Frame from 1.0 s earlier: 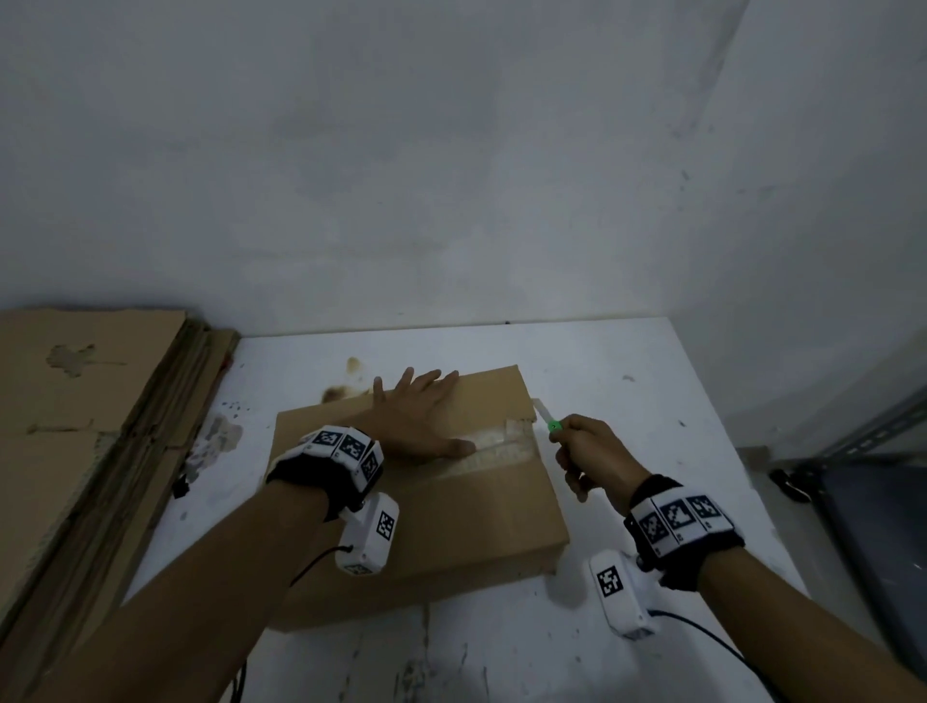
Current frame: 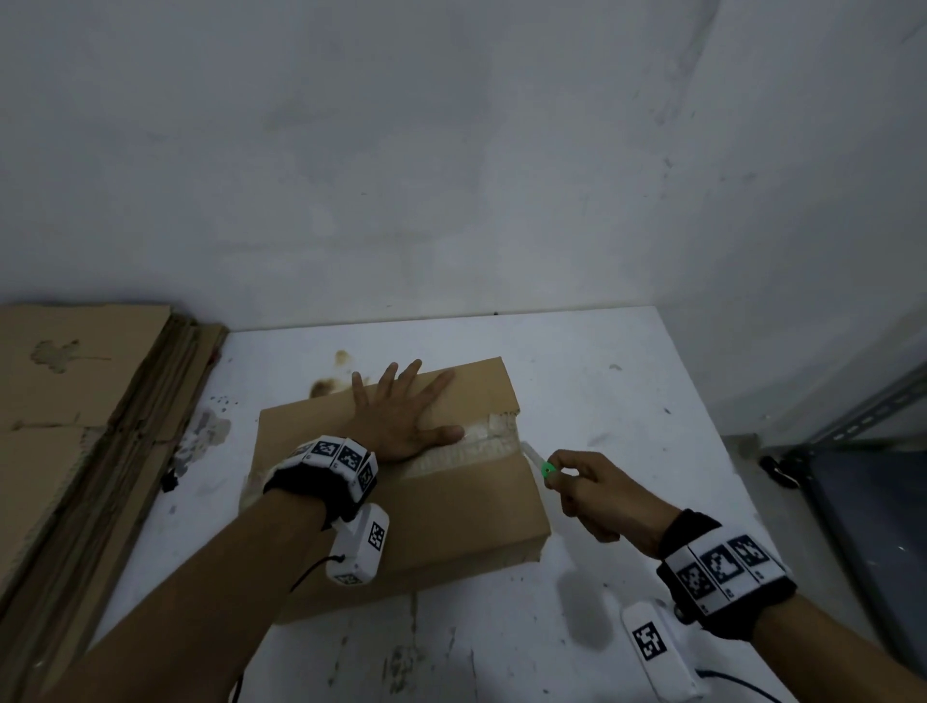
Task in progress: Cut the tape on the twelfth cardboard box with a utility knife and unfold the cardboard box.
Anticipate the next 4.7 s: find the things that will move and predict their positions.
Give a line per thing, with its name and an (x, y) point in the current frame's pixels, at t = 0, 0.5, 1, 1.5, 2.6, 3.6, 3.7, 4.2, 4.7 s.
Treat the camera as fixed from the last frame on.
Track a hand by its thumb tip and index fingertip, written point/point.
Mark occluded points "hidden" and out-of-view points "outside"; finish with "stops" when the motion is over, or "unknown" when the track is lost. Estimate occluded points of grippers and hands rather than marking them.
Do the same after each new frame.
brown cardboard box: (398, 481) (398, 481) (398, 481) (384, 492) (395, 503) (377, 502) (384, 503) (360, 445) (374, 443)
green-handled knife: (546, 468) (606, 494) (603, 490) (603, 511) stops
left hand: (464, 429)/(449, 369) (466, 435)/(453, 381) (473, 559)/(458, 433) (448, 588)/(427, 454) (339, 566)/(328, 530) (188, 489)/(193, 490) (224, 509)/(234, 514) (160, 430)/(193, 446) (171, 475)/(207, 493)
right hand: (555, 475)/(558, 490) (613, 501)/(620, 519) (600, 498)/(610, 483) (432, 449)/(418, 392) (502, 352)/(484, 310) (541, 441)/(547, 371) (549, 411)/(577, 355) (605, 312)/(584, 314) (468, 270)/(511, 259)

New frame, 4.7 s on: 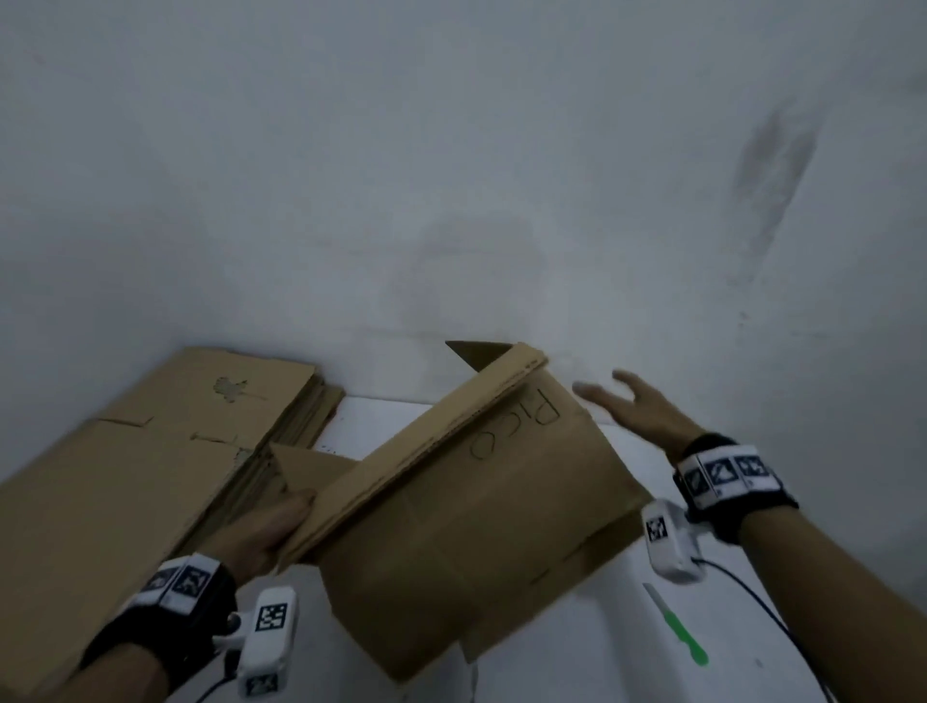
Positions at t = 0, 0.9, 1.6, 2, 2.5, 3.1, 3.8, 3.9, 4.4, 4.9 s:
brown cardboard box: (463, 507) hidden (429, 447) (437, 498) (435, 518) (451, 482) (387, 424) (387, 407) (241, 443) (170, 486)

